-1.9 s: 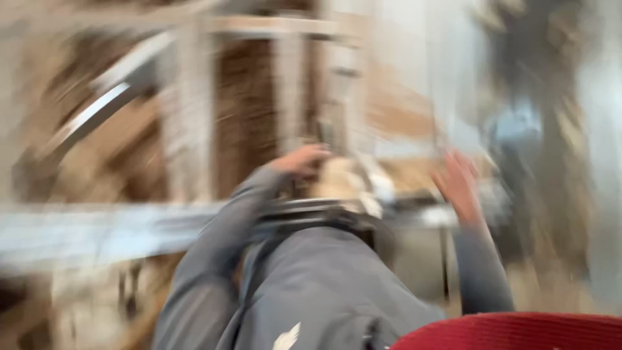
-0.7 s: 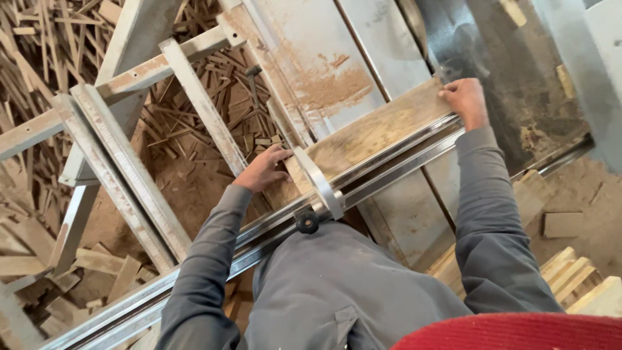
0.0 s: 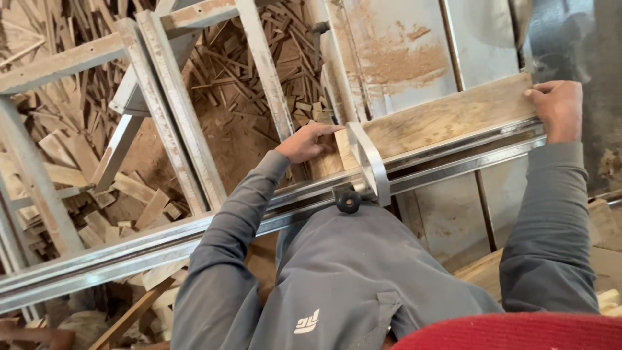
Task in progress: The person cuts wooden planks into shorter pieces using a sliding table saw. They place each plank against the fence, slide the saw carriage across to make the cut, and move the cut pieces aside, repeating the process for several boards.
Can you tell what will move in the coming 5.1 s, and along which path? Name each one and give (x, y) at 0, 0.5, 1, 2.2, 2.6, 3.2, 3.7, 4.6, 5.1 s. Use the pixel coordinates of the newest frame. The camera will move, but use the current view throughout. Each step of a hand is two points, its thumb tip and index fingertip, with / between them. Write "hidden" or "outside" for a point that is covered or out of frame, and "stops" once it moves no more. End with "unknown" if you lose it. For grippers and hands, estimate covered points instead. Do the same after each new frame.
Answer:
yellow-grained wooden plank: (428, 124) (425, 126) (422, 126) (427, 120) (426, 122) (418, 122) (413, 122) outside (501, 99)
sliding saw carriage with fence: (462, 151) (464, 153) (449, 148) (466, 142) (471, 145) (474, 143) (473, 140) (482, 148) (482, 148)
left hand: (327, 150)/(344, 128) (337, 151)/(344, 128) (375, 109)/(377, 95) (404, 119)/(397, 105) (408, 114)/(401, 99) (415, 114)/(408, 100) (423, 116)/(418, 83) (621, 19)/(619, 35) (425, 113)/(444, 91)
right hand: (526, 92)/(533, 85) (530, 88)/(537, 84) (452, 131)/(461, 116) (418, 146)/(425, 152) (418, 145)/(425, 151) (417, 143)/(421, 149) (415, 143)/(420, 146) (609, 102)/outside (542, 129)/(566, 104)

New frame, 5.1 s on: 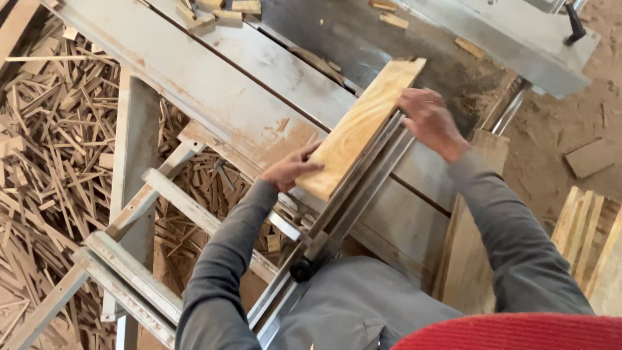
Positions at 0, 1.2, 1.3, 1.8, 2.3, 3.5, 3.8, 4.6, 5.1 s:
yellow-grained wooden plank: (362, 126) (363, 145) (364, 144) (365, 148) (368, 143) (366, 160) (360, 155) (354, 153) (363, 157)
sliding saw carriage with fence: (377, 160) (380, 170) (384, 169) (386, 172) (382, 168) stops
left hand: (322, 167)/(327, 144) (310, 213)/(305, 192) (311, 211)/(305, 188) (317, 204)/(306, 194) (313, 192)/(314, 187) (294, 216)/(296, 213) (288, 206)/(289, 205) (276, 200)/(275, 198) (288, 215)/(287, 216)
right hand: (405, 124)/(399, 103) (413, 110)/(414, 106) (415, 111)/(416, 107) (414, 105)/(409, 104) (420, 89)/(423, 86) (414, 114)/(412, 110) (414, 116)/(411, 113) stops

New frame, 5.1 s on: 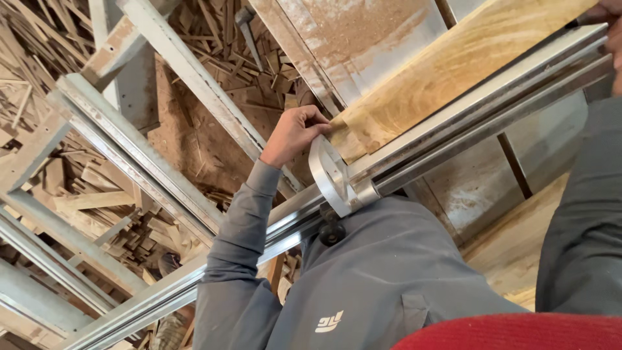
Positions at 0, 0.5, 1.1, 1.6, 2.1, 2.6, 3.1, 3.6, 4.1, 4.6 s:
yellow-grained wooden plank: (466, 66) (470, 70) (464, 36) (476, 26) (473, 22) (474, 61) (480, 58) (490, 56) (474, 58) (454, 57)
left hand: (326, 124)/(324, 123) (327, 129)/(322, 126) (305, 83)/(296, 76) (318, 124)/(291, 51) (282, 87)/(291, 56) (322, 125)/(322, 120) (323, 128)/(323, 123) (383, 108)/(381, 88) (354, 122)/(351, 105) (387, 82)/(379, 74)
right hand: (596, 7)/(584, 2) outside (603, 2)/(592, 3) (596, 6)/outside (594, 5)/outside outside (606, 8)/outside outside outside (408, 139)/(418, 127)

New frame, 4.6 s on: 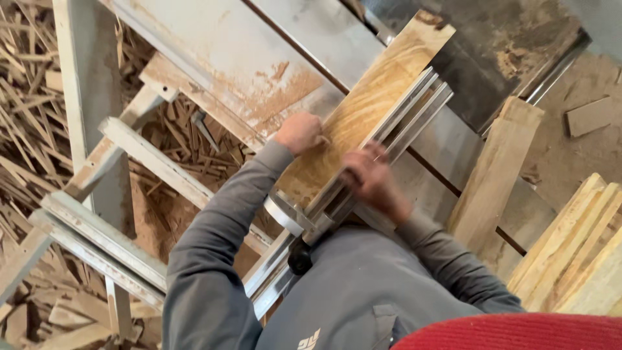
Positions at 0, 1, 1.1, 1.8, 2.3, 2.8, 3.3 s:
yellow-grained wooden plank: (362, 112) (356, 114) (356, 113) (347, 115) (329, 121) (330, 121) (341, 128)
sliding saw carriage with fence: (397, 134) (388, 133) (388, 133) (387, 130) (377, 130) (374, 127) (384, 130)
left hand: (321, 140)/(314, 137) (317, 139)/(301, 130) (316, 138)/(302, 130) (308, 134)/(294, 126) (310, 136)/(299, 130) (307, 136)/(293, 131) (319, 140)/(307, 134)
right hand: (343, 173)/(347, 161) (336, 176)/(336, 173) (336, 176)/(337, 175) (332, 176)/(336, 176) (367, 216)/(372, 204) (421, 246)/(430, 245) (443, 34)/(444, 12)

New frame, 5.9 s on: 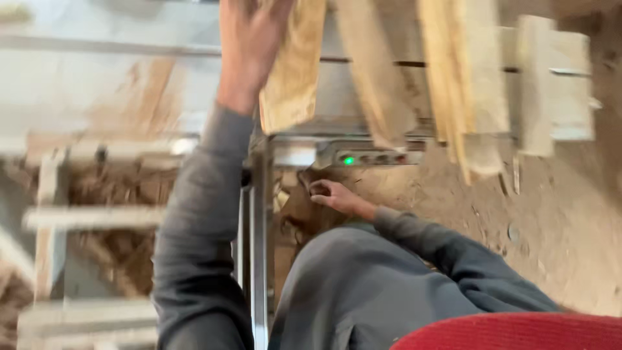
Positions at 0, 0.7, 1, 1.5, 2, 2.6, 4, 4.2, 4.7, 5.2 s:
yellow-grained wooden plank: (294, 53) (551, 102) (529, 93) (535, 78) stops
brown wooden plank: (374, 68) (374, 68) (374, 68) (360, 64) (373, 96) (376, 98) (195, 136) (221, 116) (235, 100) (232, 98)
metal flip stop with black knob: (180, 148) (180, 148) (180, 148) (180, 148) (180, 148) (180, 148) (241, 146) (234, 144) (195, 138) (202, 141)
left hand: outside (507, 133)/(500, 107) (433, 98)/(423, 79) (376, 135)/(350, 130) (384, 181)/(383, 177) (348, 185)/(347, 173) (182, 131)/(162, 115) (208, 99)/(194, 82) (221, 88)/(203, 67) (195, 126)/(200, 127)
right hand: (313, 196)/(309, 184) (553, 157)/(550, 147) (549, 127)/(546, 123) (484, 138)/(485, 124) (372, 140)/(387, 100) (366, 120)/(379, 84) (299, 164)/(273, 145) (294, 166)/(268, 151) (234, 152)/(218, 148) (228, 3)/outside

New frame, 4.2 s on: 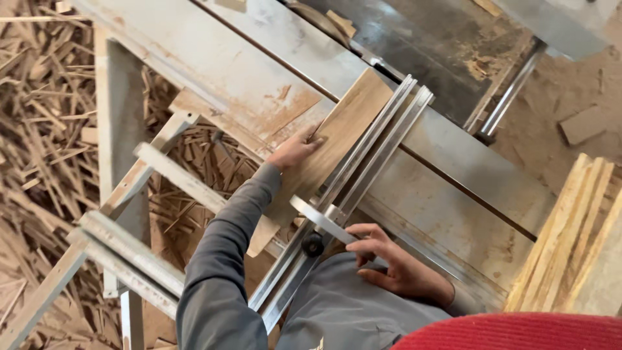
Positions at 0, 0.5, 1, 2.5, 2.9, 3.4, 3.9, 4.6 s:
brown wooden plank: (321, 157) (339, 149) (338, 148) (348, 155) (342, 148) (334, 137) (332, 146) (324, 144)
sliding saw carriage with fence: (382, 136) (382, 136) (382, 136) (382, 136) (386, 129) (382, 123) (386, 127) (378, 126)
metal flip stop with black knob: (326, 223) (302, 203) stops
left hand: (322, 142)/(320, 120) (338, 138)/(335, 112) (298, 158)/(300, 159) (337, 142)/(335, 133) (334, 141)/(330, 121) (327, 140)/(318, 125) (326, 134)/(311, 128) (333, 130)/(316, 117)
right hand: (363, 275)/(350, 252) (323, 236)/(313, 224) (392, 79)/(399, 67) (399, 72)/(402, 70) (355, 139)/(358, 128) (345, 152)/(347, 150) (349, 148)/(353, 148) (346, 146)/(349, 143)

